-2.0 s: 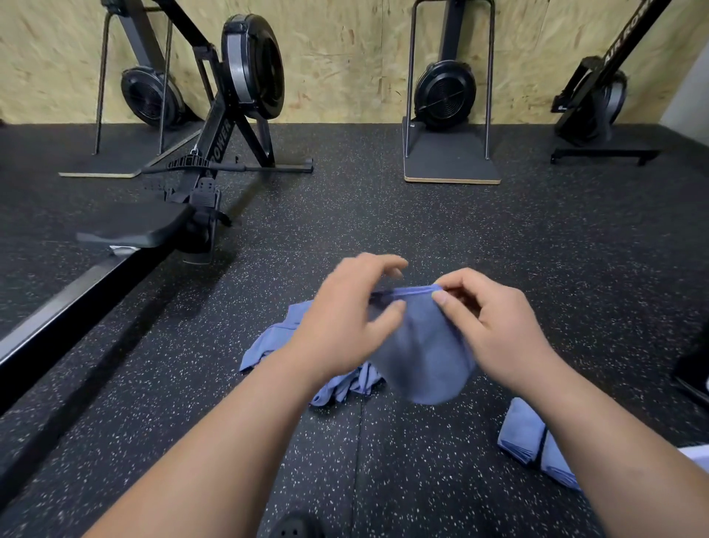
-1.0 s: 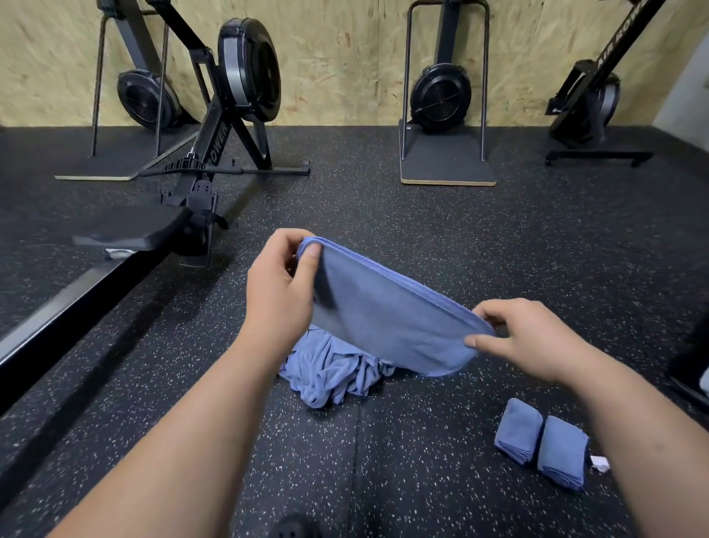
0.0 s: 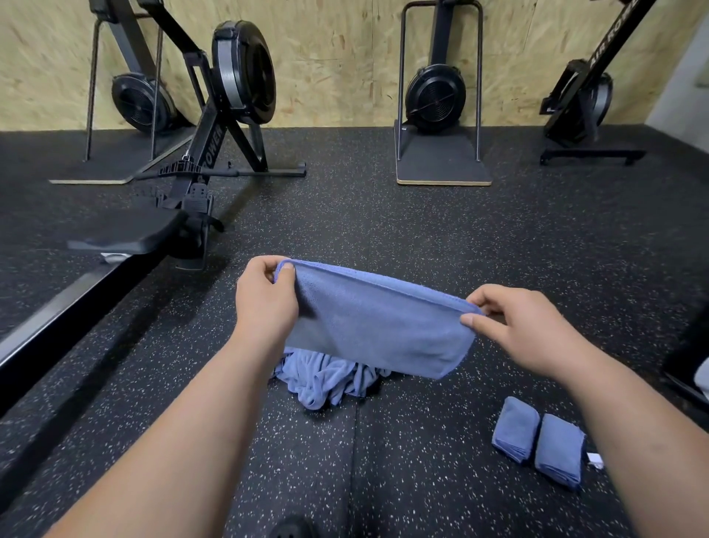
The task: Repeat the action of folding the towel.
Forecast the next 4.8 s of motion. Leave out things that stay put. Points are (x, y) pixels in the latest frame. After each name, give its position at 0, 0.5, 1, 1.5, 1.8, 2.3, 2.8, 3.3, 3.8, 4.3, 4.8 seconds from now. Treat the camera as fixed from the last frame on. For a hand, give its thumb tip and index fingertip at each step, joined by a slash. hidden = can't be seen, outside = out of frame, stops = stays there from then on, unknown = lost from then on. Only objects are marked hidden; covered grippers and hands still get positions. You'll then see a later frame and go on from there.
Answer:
blue towel: (379, 318) (389, 334) (409, 396) (387, 379) (400, 385) (402, 306) (408, 317) (404, 320) (413, 316) (417, 340) (401, 349)
left hand: (282, 264)/(287, 262) (338, 261)/(329, 291) (412, 327)/(419, 327) (398, 316)/(400, 325) (408, 323)/(410, 330) (318, 246)/(329, 278) (328, 284)/(325, 282) (312, 291)/(309, 293) (301, 252)/(303, 264) (360, 279)/(364, 262) (399, 306)/(388, 321)
right hand: (464, 321)/(468, 319) (451, 306)/(447, 307) (429, 330)/(431, 324) (426, 343)/(434, 339) (428, 337)/(433, 318) (503, 283)/(510, 284) (490, 300)/(500, 299) (498, 296)/(507, 299) (518, 259)/(519, 262) (462, 279)/(463, 285) (431, 319)/(434, 296)

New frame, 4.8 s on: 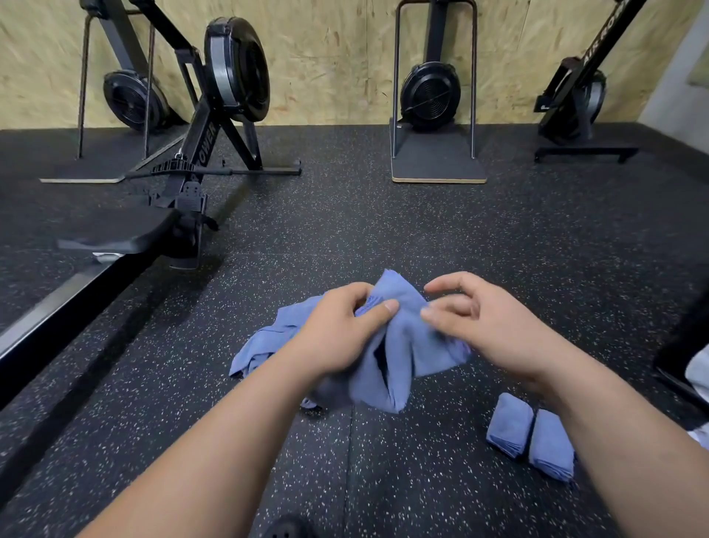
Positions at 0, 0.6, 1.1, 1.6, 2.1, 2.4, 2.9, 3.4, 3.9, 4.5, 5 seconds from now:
blue towel: (393, 346) (371, 325) (374, 320) (401, 338) (407, 322) (411, 319) (411, 318) (413, 314) (410, 322) (411, 291) (410, 313)
left hand: (391, 304)/(380, 318) (355, 277)/(351, 299) (360, 284)/(359, 290) (375, 294)/(372, 279) (305, 271)/(306, 280) (326, 274)/(301, 264) (313, 285)/(318, 255) (319, 294)/(325, 270) (328, 311)/(331, 305) (321, 263)/(318, 263) (333, 305)/(330, 303)
right hand: (422, 316)/(426, 293) (436, 307)/(441, 297) (453, 304)/(443, 299) (431, 303)/(440, 316) (477, 273)/(472, 282) (496, 265)/(497, 242) (494, 269)/(484, 269) (495, 290)/(488, 277) (490, 315)/(485, 307) (502, 264)/(492, 279) (494, 284)/(496, 283)

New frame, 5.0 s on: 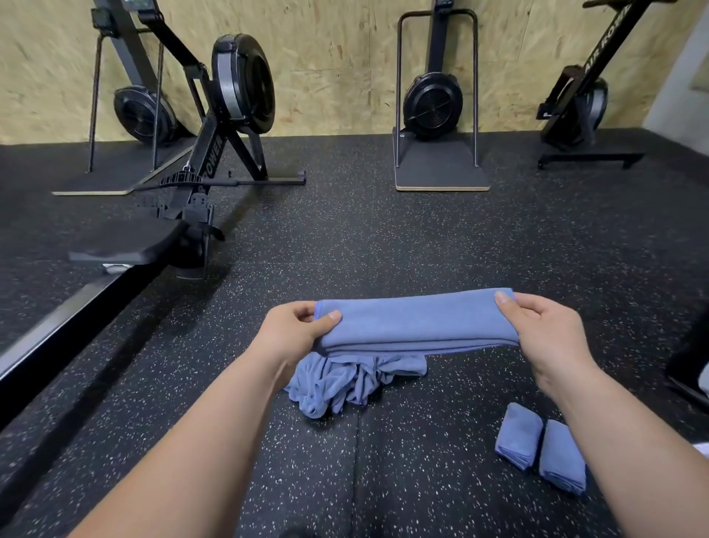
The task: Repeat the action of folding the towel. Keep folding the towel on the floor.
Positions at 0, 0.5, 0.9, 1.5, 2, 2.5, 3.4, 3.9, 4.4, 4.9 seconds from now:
blue towel: (415, 323) (408, 326) (415, 318) (488, 385) (499, 464) (496, 453) (485, 416) (490, 416) stops
left hand: (339, 316)/(336, 314) (373, 317)/(363, 309) (404, 307)/(395, 318) (487, 366)/(477, 370) (491, 416)/(476, 438) (494, 436)/(479, 414) (471, 422)/(486, 404) (479, 425)/(488, 399) (438, 411)/(438, 382) (356, 384)/(360, 359)
right hand: (499, 294)/(501, 293) (447, 313)/(455, 296) (437, 343)/(416, 318) (506, 372)/(510, 349) (520, 450)/(515, 464) (516, 463)/(520, 445) (492, 431)/(497, 412) (493, 430)/(503, 413) (462, 420)/(471, 397) (387, 394)/(391, 367)

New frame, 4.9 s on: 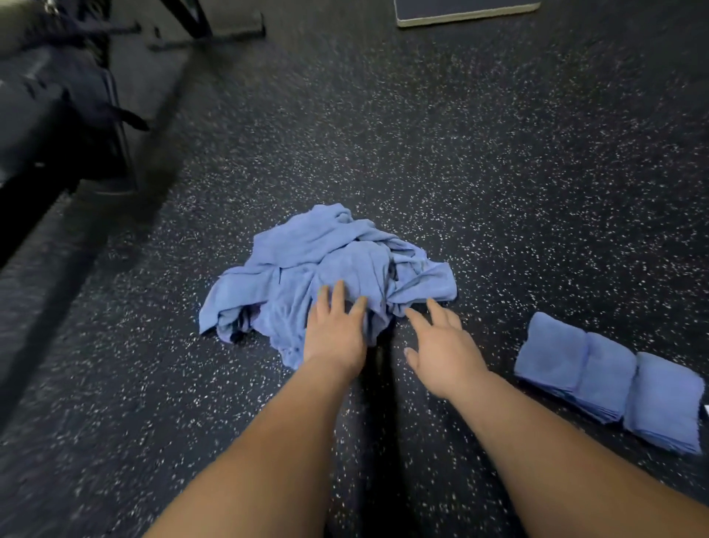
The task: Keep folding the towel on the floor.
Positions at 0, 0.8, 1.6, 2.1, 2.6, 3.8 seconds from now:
blue towel: (352, 277) (354, 279) (338, 303) (299, 438) outside outside
left hand: (357, 332)/(361, 294) (341, 313)/(346, 307) (308, 275)/(334, 269) outside unknown
right hand: (405, 346)/(409, 304) (375, 343)/(371, 304) (343, 308)/(359, 310) (503, 455)/(544, 486) unknown

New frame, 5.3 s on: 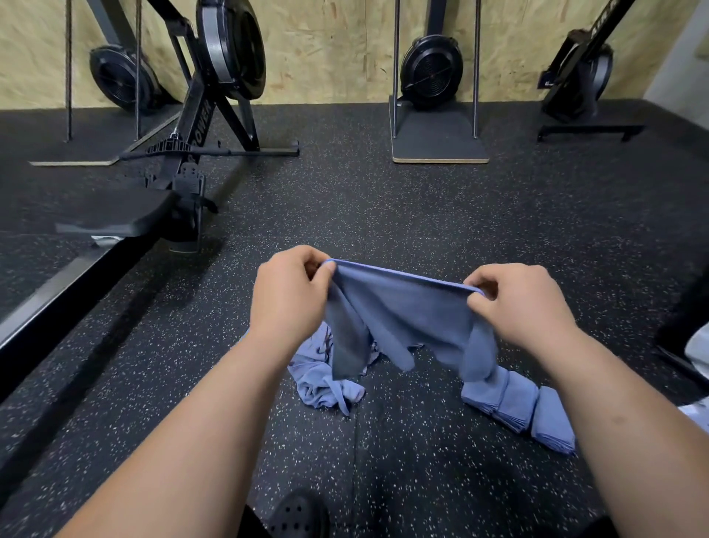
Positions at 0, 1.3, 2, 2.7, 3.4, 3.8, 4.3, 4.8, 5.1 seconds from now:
blue towel: (404, 314) (391, 312) (402, 366) (416, 370) (396, 319) (388, 324) (392, 310) (404, 334) (401, 285)
left hand: (328, 262)/(330, 268) (334, 275)/(335, 273) (398, 300)/(400, 282) (402, 301)/(402, 285) (316, 263)/(324, 252) (305, 258)/(307, 256) (288, 270)/(291, 273) (288, 257)/(290, 266) (289, 234)/(301, 240)
right hand: (476, 300)/(465, 295) (465, 284)/(467, 281) (416, 305)/(420, 303) (425, 309)/(427, 310) (478, 312)/(489, 308) (481, 290)/(489, 288) (485, 268)/(483, 259) (491, 257)/(500, 258) (516, 227)/(510, 231)

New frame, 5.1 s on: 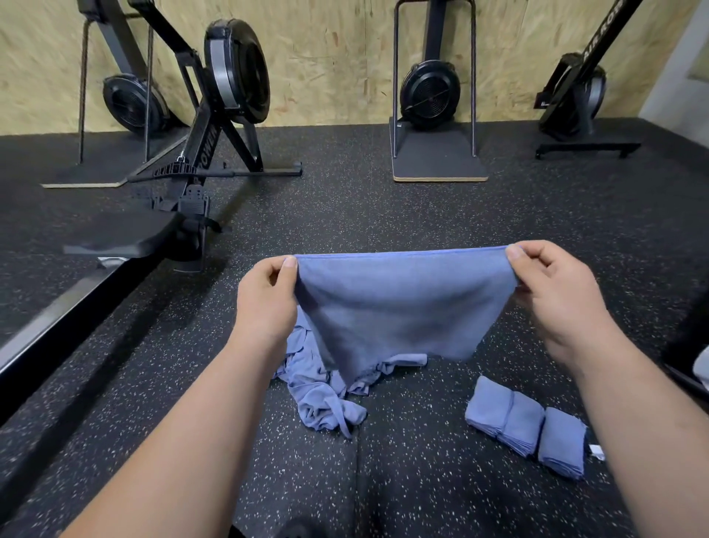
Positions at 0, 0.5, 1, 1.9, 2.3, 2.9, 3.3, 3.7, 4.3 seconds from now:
blue towel: (399, 307) (405, 347) (404, 341) (387, 346) (400, 358) (376, 327) (384, 341) (382, 349) (410, 365)
left hand: (288, 258)/(300, 264) (302, 273)/(308, 277) (368, 301)/(371, 302) (369, 313)/(390, 301) (360, 317)/(364, 299) (354, 297)/(356, 295) (343, 296)/(343, 295) (344, 297)/(341, 289) (392, 331)/(391, 307)
right hand: (510, 250)/(505, 254) (492, 256)/(493, 263) (422, 282)/(428, 287) (386, 314)/(391, 298) (412, 296)/(410, 290) (436, 299)/(432, 302) (432, 298)/(429, 298) (436, 303)/(436, 302) (403, 324)/(403, 319)

